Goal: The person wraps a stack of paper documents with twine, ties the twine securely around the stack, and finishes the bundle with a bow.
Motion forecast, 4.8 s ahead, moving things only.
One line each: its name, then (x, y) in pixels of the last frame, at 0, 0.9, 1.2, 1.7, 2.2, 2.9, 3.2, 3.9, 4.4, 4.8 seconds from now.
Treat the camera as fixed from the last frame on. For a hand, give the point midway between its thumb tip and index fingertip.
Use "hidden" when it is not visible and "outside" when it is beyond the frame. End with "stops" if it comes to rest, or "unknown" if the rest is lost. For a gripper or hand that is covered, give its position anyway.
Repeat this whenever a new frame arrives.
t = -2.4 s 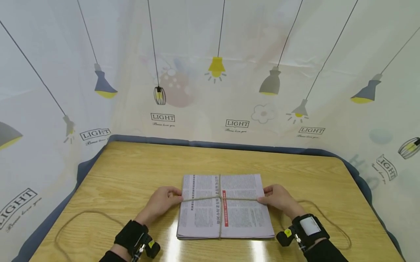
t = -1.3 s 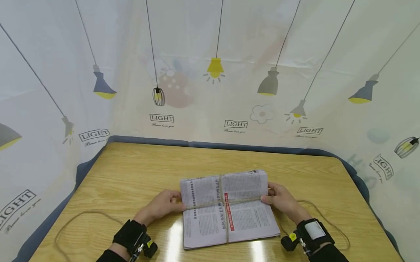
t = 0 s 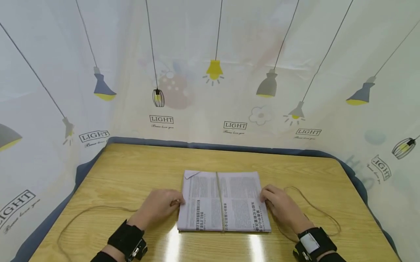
length of brown twine: (220, 199) (220, 198) (220, 198) (221, 198) (221, 198) (220, 198) (220, 199) (220, 195) (220, 194) (219, 190)
left hand: (184, 198) (179, 190) (171, 189) (162, 183) (162, 169) (185, 156) (201, 161) (210, 175) (206, 176) (203, 182)

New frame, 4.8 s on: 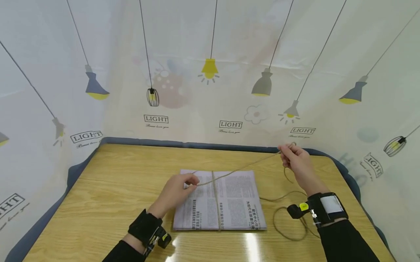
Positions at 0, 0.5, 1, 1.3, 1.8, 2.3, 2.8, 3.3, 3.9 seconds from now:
length of brown twine: (215, 189) (215, 187) (215, 190) (215, 192) (215, 192) (215, 191) (215, 191) (216, 192) (245, 191)
left hand: (199, 182) (196, 186) (197, 188) (198, 190) (199, 190) (198, 187) (197, 184) (200, 182) (243, 174)
right hand: (275, 147) (292, 162) (291, 181) (296, 183) (297, 185) (285, 184) (288, 190) (285, 199) (261, 170)

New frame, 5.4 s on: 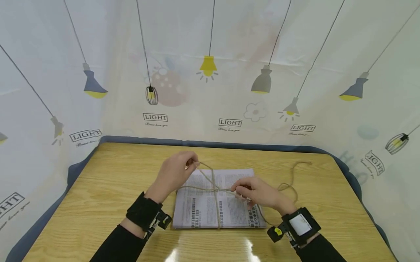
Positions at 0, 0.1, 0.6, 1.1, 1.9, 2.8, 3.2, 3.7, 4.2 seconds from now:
length of brown twine: (215, 190) (215, 190) (214, 190) (214, 190) (215, 191) (217, 193) (228, 192) (232, 191) (223, 189)
left hand: (199, 163) (197, 164) (199, 169) (203, 173) (212, 184) (214, 191) (228, 190) (231, 184) (219, 191)
right hand: (232, 187) (229, 191) (220, 194) (219, 194) (222, 192) (236, 195) (242, 190) (252, 185) (259, 177)

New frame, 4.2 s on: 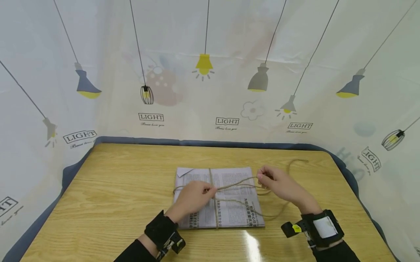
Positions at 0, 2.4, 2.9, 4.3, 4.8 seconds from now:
left hand: (217, 191) (225, 188) (227, 185) (232, 238) (227, 229)
right hand: (256, 176) (269, 177) (267, 174) (236, 170) (239, 170)

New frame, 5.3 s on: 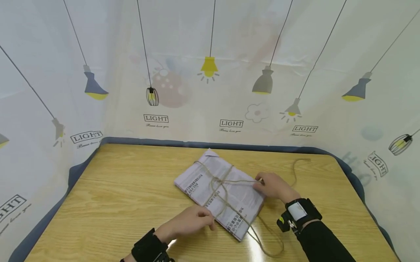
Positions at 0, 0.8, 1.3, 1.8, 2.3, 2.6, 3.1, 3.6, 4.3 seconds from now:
stack of printed papers: (221, 193) (224, 191) (224, 191) (224, 191) (224, 191) (224, 191) (224, 191) (226, 193) (224, 205)
length of brown twine: (221, 183) (220, 182) (220, 179) (220, 181) (222, 181) (221, 181) (224, 180) (227, 181) (226, 191)
left hand: (214, 218) (186, 191) (147, 177) (153, 197) (205, 191) (205, 190) (194, 187) (196, 188) (191, 190)
right hand: (252, 181) (257, 186) (271, 181) (254, 184) (237, 184) (237, 187) (243, 186) (246, 190) (246, 196)

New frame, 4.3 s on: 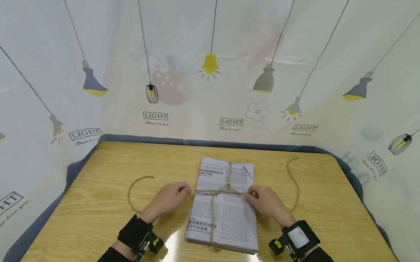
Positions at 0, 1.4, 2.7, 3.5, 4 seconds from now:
stack of printed papers: (224, 203) (218, 211) (221, 213) (225, 210) (226, 214)
length of brown twine: (226, 190) (220, 199) (224, 202) (226, 196) (226, 199)
left hand: (191, 189) (187, 194) (182, 208) (189, 202) (180, 196)
right hand: (246, 194) (240, 207) (253, 199) (246, 202) (250, 200)

